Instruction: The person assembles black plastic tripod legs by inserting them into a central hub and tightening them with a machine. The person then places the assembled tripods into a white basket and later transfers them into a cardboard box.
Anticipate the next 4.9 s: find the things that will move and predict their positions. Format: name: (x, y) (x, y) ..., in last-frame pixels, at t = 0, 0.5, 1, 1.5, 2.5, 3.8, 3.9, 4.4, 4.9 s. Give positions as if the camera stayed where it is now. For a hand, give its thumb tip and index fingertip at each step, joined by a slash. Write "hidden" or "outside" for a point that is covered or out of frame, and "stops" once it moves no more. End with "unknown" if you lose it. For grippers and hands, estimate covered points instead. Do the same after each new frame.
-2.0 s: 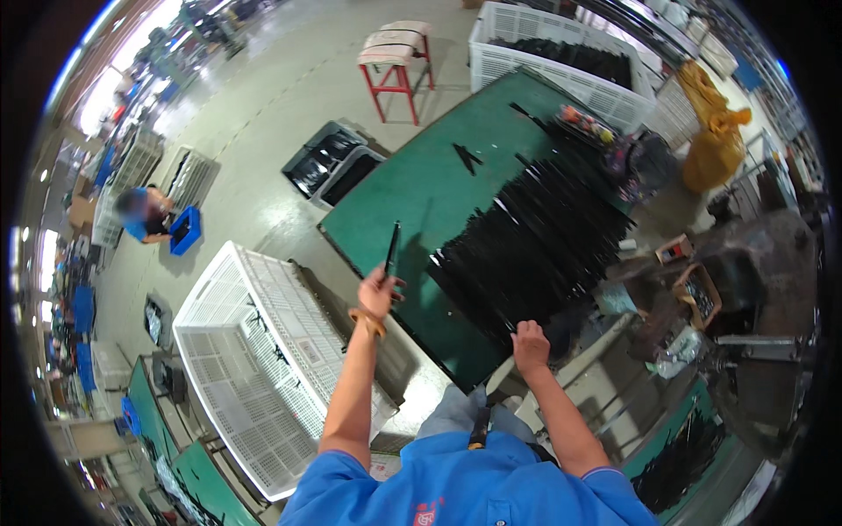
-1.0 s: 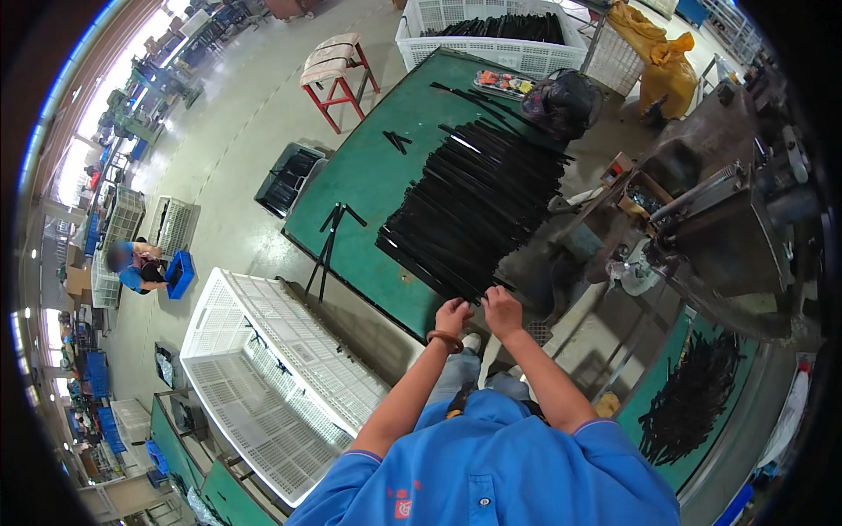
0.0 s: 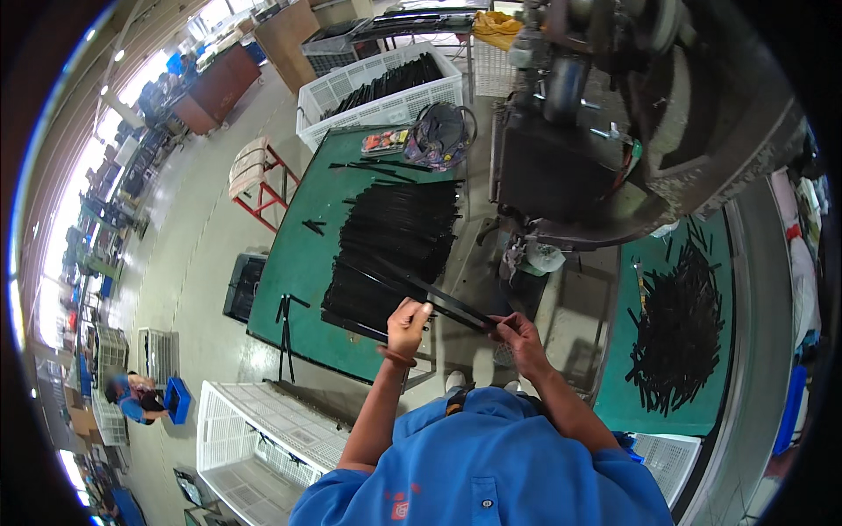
pair of long black strips: (434, 299) (407, 265) (412, 287) (480, 320) (502, 298) (502, 291) (503, 294) (504, 292) (494, 300)
left hand: (427, 305)/(427, 316) (371, 308)/(367, 304) (417, 315)/(407, 268) (483, 324)/(466, 293) (509, 271)/(514, 275) (485, 303)/(491, 304) (483, 303)/(490, 302) (483, 302)/(491, 302) (499, 272)/(505, 279)
right hand: (498, 324)/(496, 324) (480, 301)/(479, 299) (479, 319)/(479, 313) (557, 242)/(559, 231) (522, 244)/(523, 243) (514, 269)/(514, 276) (515, 278)/(514, 284) (517, 278)/(516, 286) (505, 318)/(505, 319)

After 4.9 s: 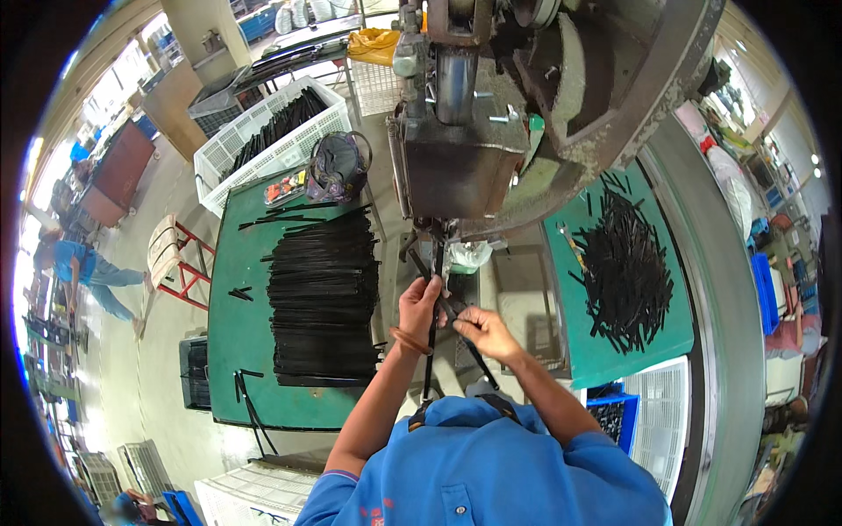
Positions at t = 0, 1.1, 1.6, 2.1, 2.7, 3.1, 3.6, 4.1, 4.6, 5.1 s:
pair of long black strips: (439, 310) (444, 316) (436, 318) (432, 328) (440, 321) (443, 315) (442, 319) (446, 314) (386, 364) (414, 356)
short black strip: hidden hidden hidden (578, 284) (452, 260) (456, 261) (462, 268) (475, 253) (387, 302) (423, 293)
short black strip: hidden hidden hidden hidden hidden hidden (514, 318) (507, 303) (451, 278) (419, 257)
left hand: (436, 283)/(443, 287) (435, 294)/(443, 297) (426, 291)/(435, 295) (424, 294)/(431, 299) (434, 296)/(444, 300) (438, 292)/(447, 298) (444, 291)/(451, 298) (444, 288)/(452, 295) (371, 342)/(382, 347) (405, 338)/(416, 340)
right hand: (456, 324)/(456, 325) (467, 233)/(467, 220) (433, 243)/(439, 250) (577, 292)/(585, 290) (459, 268)/(458, 273) (456, 266)/(458, 274) (518, 317)/(514, 325) (505, 299)/(505, 306) (441, 276)/(443, 283) (460, 224)/(465, 215)

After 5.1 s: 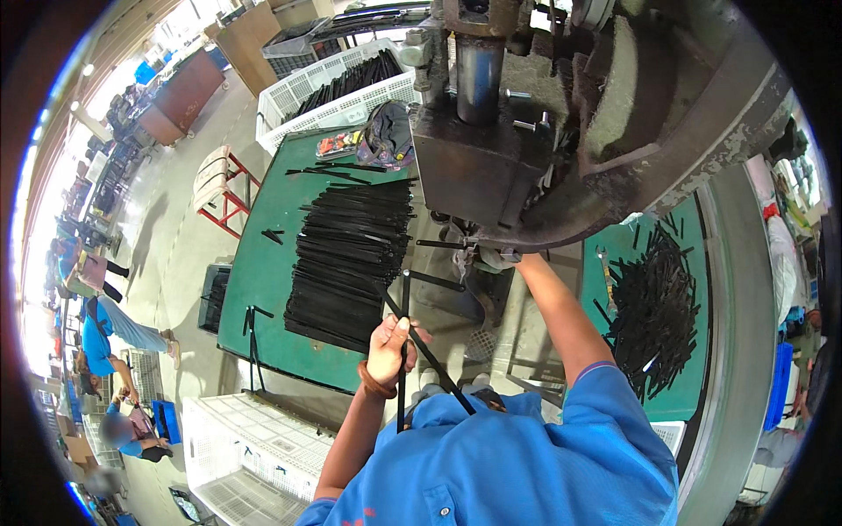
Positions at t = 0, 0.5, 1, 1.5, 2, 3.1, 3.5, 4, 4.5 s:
pair of long black strips: (409, 339) (424, 325) (428, 322) (461, 314) (460, 318) (384, 328) (264, 352) (258, 342) (255, 343)
short black strip: (435, 280) (456, 271) (471, 273) (518, 273) (512, 277) (408, 267) (271, 315) (257, 306) (256, 303)
short black strip: (441, 245) (441, 245) (441, 245) (441, 245) (437, 241) (259, 310) (234, 321) (228, 316) (230, 314)
left hand: (405, 319)/(416, 324) (426, 307)/(435, 313) (432, 302)/(440, 310) (470, 288)/(477, 299) (473, 292)/(477, 302) (394, 310)/(390, 312) (267, 347)/(258, 343) (263, 344)/(251, 334) (367, 333)/(367, 326)
right hand: (500, 218)/(507, 211) (474, 243)/(475, 248) (474, 237)/(476, 244) (516, 238)/(523, 234) (470, 335)/(458, 341) (413, 348)/(415, 344) (369, 321)/(369, 307) (379, 320)/(381, 310) (377, 306)/(381, 303)

